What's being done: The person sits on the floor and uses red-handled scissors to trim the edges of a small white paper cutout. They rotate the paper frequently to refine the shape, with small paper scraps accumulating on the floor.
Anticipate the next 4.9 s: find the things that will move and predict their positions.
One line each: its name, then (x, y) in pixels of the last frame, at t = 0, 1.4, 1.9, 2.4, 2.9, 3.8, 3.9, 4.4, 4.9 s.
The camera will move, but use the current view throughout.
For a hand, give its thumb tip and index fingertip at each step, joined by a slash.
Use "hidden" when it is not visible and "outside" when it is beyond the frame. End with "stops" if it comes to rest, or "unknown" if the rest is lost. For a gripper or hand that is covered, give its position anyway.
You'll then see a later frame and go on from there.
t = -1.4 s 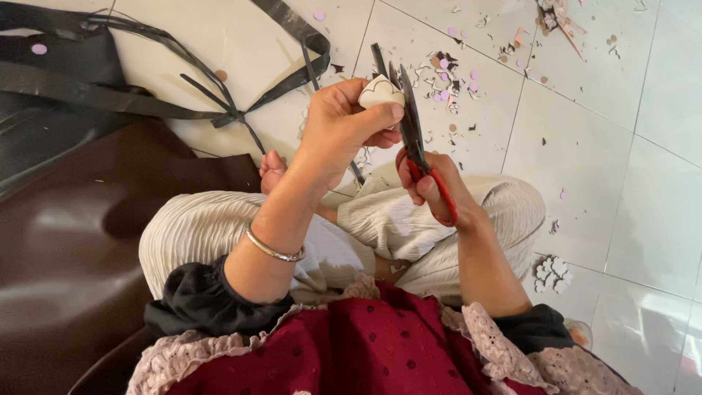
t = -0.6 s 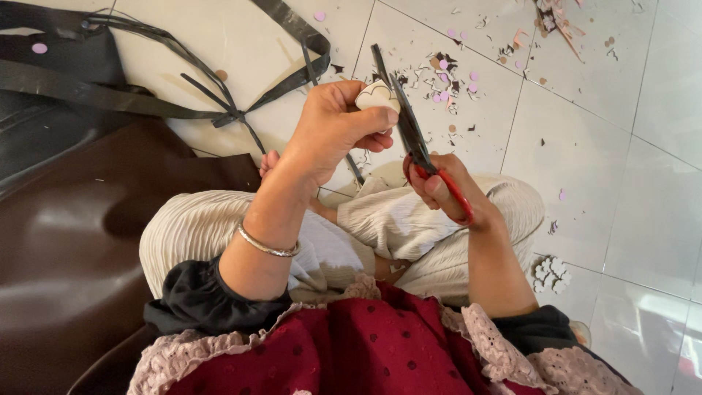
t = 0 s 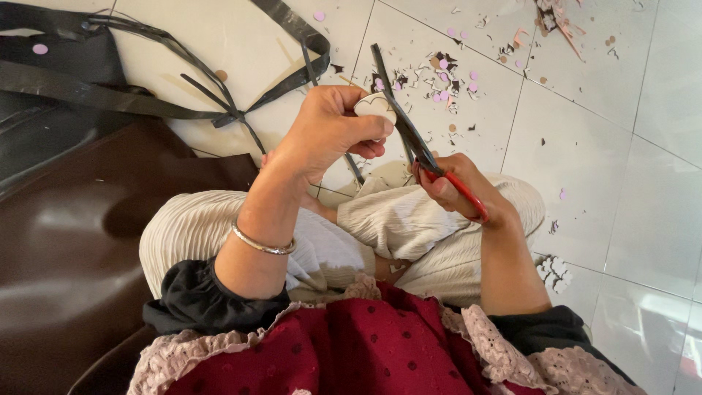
red-handled scissors: (428, 162) (413, 148) (418, 145) (420, 147) (422, 147) (457, 97) (461, 96) (489, 105) (517, 130)
white flower-shaped paper cutout: (375, 110) (366, 86) (371, 82) (381, 83) (386, 87) (407, 97) (414, 102) (422, 117) (427, 133)
left hand: (387, 124)/(384, 122) (374, 79)/(366, 95) (380, 75)/(371, 90) (387, 74)/(384, 80) (395, 84)/(385, 77) (398, 97)/(391, 87) (407, 102)/(397, 96) (402, 100)/(400, 102) (419, 128)/(415, 127)
right hand: (436, 183)/(429, 190) (413, 169)/(409, 182) (411, 175)/(416, 178) (433, 177)/(408, 176) (439, 174)/(410, 176) (420, 125)/(415, 115) (421, 119)/(419, 110) (436, 130)/(428, 111) (442, 152)/(444, 127)

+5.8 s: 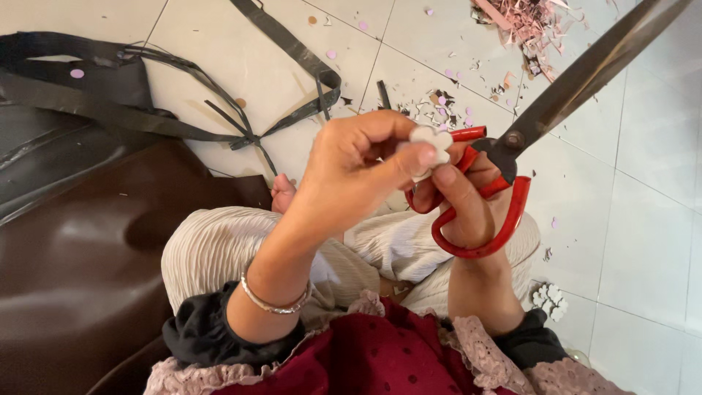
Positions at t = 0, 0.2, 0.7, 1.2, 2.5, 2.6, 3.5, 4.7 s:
red-handled scissors: (509, 147) (491, 143) (453, 161) (416, 166) (425, 173) (426, 173) (432, 177) (427, 183)
white flower-shaped paper cutout: (429, 149) (402, 108) (375, 99) (397, 114) (402, 125) (402, 126) (403, 129) (387, 137)
left hand: (428, 152)/(430, 150) (398, 111)/(406, 106) (383, 106)/(378, 75) (403, 116)/(388, 99) (409, 132)/(394, 106) (410, 133)/(395, 107) (413, 134)/(393, 101) (398, 144)/(381, 89)
right hand: (450, 172)/(429, 164) (456, 178)/(434, 160) (426, 190)/(408, 170) (409, 205)/(380, 177) (453, 224)/(403, 200) (455, 226)/(407, 203) (469, 225)/(413, 201) (461, 223)/(434, 207)

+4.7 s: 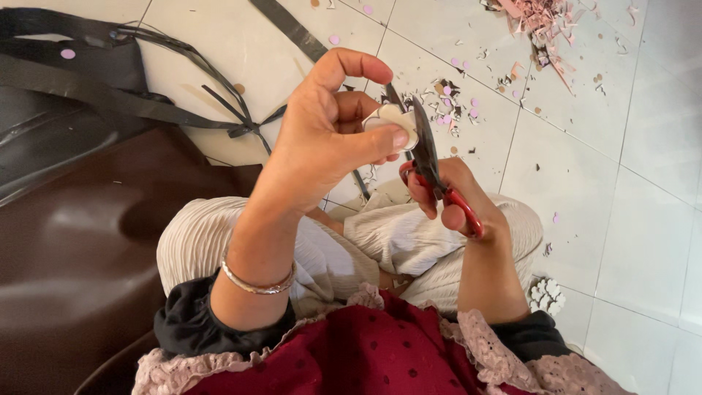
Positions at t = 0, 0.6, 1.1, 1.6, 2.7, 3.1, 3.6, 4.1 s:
red-handled scissors: (431, 176) (441, 170) (433, 165) (424, 159) (423, 160) (432, 166) stops
white flower-shaped paper cutout: (392, 127) (392, 129) (396, 115) (398, 113) (402, 113) (396, 118) (391, 121) (387, 120)
left hand: (403, 135)/(386, 77) (403, 131)/(386, 79) (408, 117)/(392, 84) (408, 113)/(390, 88) (410, 116)/(390, 90) (407, 121)/(391, 97) (402, 129)/(379, 99) (395, 129)/(379, 102)
right hand: (465, 219)/(437, 201) (438, 222)/(444, 183) (456, 213)/(416, 186) (460, 205)/(413, 193) (460, 201)/(415, 193) (468, 204)/(432, 199) (469, 201)/(440, 197) (462, 198)/(443, 196)

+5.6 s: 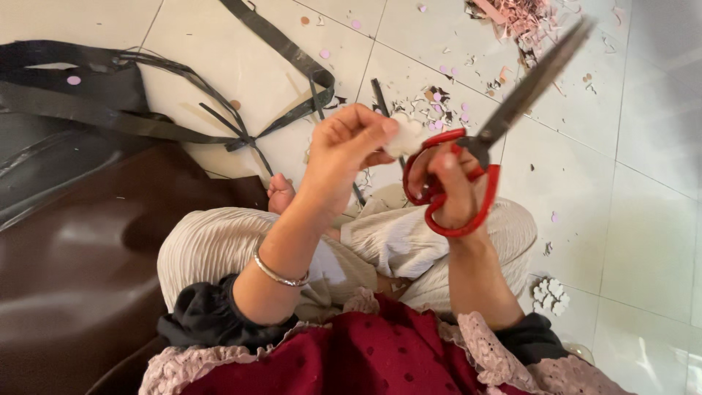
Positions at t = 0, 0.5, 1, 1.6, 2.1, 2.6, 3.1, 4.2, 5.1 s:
red-handled scissors: (479, 145) outside outside (440, 179) (422, 174) (418, 178) (420, 180) (417, 183) (424, 185)
white flower-shaped paper cutout: (403, 135) (360, 114) (353, 100) (358, 84) (357, 97) (359, 97) (362, 98) stops
left hand: (386, 127)/(384, 131) (344, 100)/(348, 98) (330, 98)/(342, 82) (349, 90)/(339, 80) (362, 102)/(356, 83) (369, 107)/(360, 88) (371, 108)/(361, 88) (372, 110)/(366, 88) (370, 110)/(366, 91)
right hand: (443, 155)/(434, 178) outside outside (421, 206)/(411, 193) (402, 192)/(403, 191) (400, 196)/(409, 197) (401, 199)/(412, 200) (405, 217)/(412, 208) (410, 210)/(432, 212)

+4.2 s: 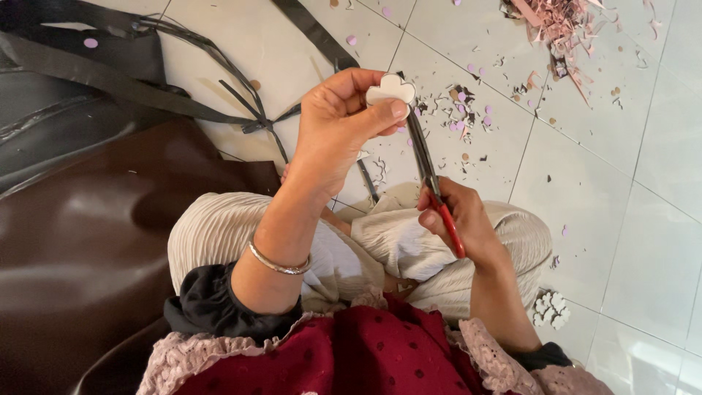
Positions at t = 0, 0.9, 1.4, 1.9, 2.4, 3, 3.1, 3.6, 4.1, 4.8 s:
red-handled scissors: (432, 184) (439, 187) (432, 193) (456, 191) (457, 192) (453, 193) (453, 194) (445, 190) stops
white flower-shaped paper cutout: (391, 94) (391, 97) (377, 90) (383, 108) (387, 114) (391, 106) (391, 105) (397, 100) stops
left hand: (399, 105)/(394, 82) (396, 105)/(394, 84) (385, 97)/(383, 77) (386, 117)/(400, 101) (389, 120)/(386, 96) (383, 106)/(398, 93) (386, 107)/(400, 89) (392, 104)/(390, 82) stops
right hand: (417, 218)/(424, 208) (423, 211)/(444, 215) (424, 227)/(432, 211) (442, 221)/(455, 207) (441, 224)/(457, 208) (440, 227)/(449, 212) (439, 228)/(447, 212) (434, 223)/(440, 213) (433, 219)/(438, 216) (429, 222)/(435, 216)

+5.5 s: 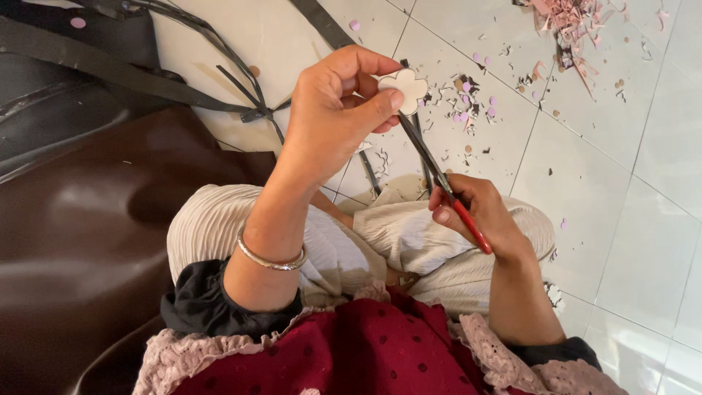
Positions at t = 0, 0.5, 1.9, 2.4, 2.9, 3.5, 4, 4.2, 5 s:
red-handled scissors: (442, 183) (445, 183) (501, 149) (455, 168) (444, 173) (448, 181) stops
white flower-shaped paper cutout: (404, 90) (401, 94) (427, 134) (404, 93) (398, 87) (407, 88) stops
left hand: (399, 92)/(396, 72) (397, 95)/(395, 75) (435, 134)/(431, 124) (392, 90)/(396, 94) (386, 76)/(387, 97) (407, 98)/(406, 78) (412, 108)/(409, 84) stops
right hand: (430, 212)/(439, 209) (432, 209)/(446, 206) (446, 159)/(459, 159) (437, 180)/(432, 174) (423, 191)/(428, 190) (427, 203)/(432, 198) (423, 210)/(431, 201) (422, 209)/(430, 203) (423, 208)/(436, 209)

